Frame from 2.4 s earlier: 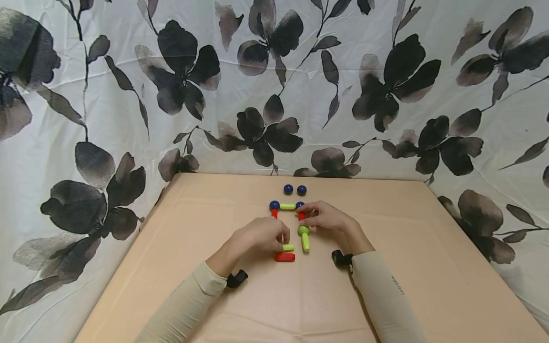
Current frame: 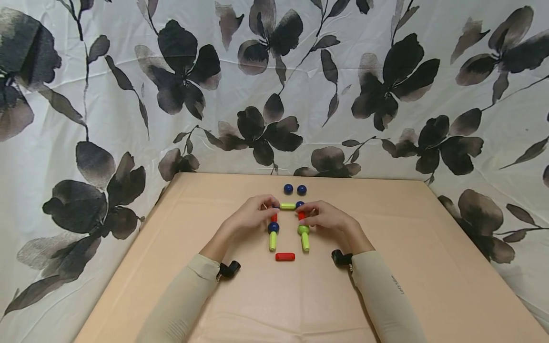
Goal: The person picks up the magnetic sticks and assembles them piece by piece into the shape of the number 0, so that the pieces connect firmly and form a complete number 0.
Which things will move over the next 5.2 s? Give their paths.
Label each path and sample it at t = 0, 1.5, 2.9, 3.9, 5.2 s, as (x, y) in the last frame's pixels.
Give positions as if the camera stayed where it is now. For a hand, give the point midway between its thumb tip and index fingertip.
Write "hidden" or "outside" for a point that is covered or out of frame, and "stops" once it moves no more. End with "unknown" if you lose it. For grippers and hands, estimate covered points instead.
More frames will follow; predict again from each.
blue magnetic ball: (302, 190) (304, 190) (308, 216) (309, 249) (310, 257)
right hand: (296, 218) (299, 191) (303, 219) (306, 255) (295, 241)

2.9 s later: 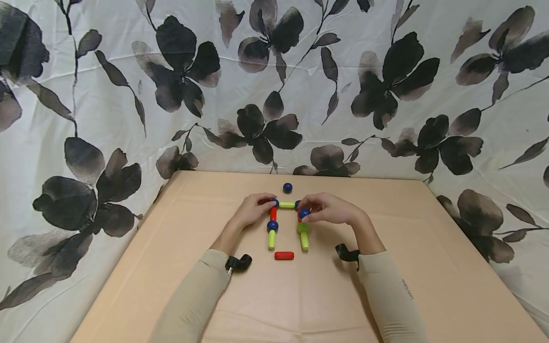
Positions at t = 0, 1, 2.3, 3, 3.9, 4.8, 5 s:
blue magnetic ball: (304, 213) (303, 247) (305, 254) stops
blue magnetic ball: (287, 188) (287, 188) (287, 188) (287, 188) (292, 190) (288, 226) (286, 237)
right hand: (299, 216) (301, 252) (290, 239) (289, 187) (286, 189) (284, 228) (281, 240)

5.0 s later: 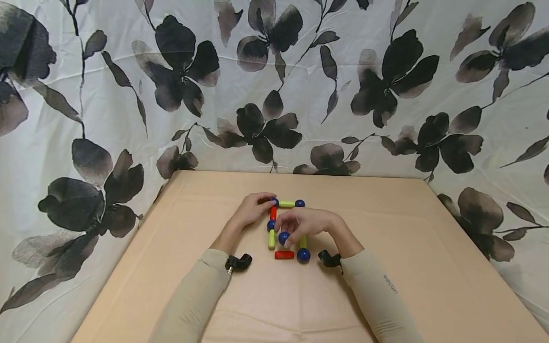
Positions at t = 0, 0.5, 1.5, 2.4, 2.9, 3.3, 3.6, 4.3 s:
blue magnetic ball: (284, 238) (274, 249) (271, 254) stops
right hand: (279, 241) (264, 251) (264, 256) (275, 249) (282, 260) (282, 257) (282, 256) (294, 223)

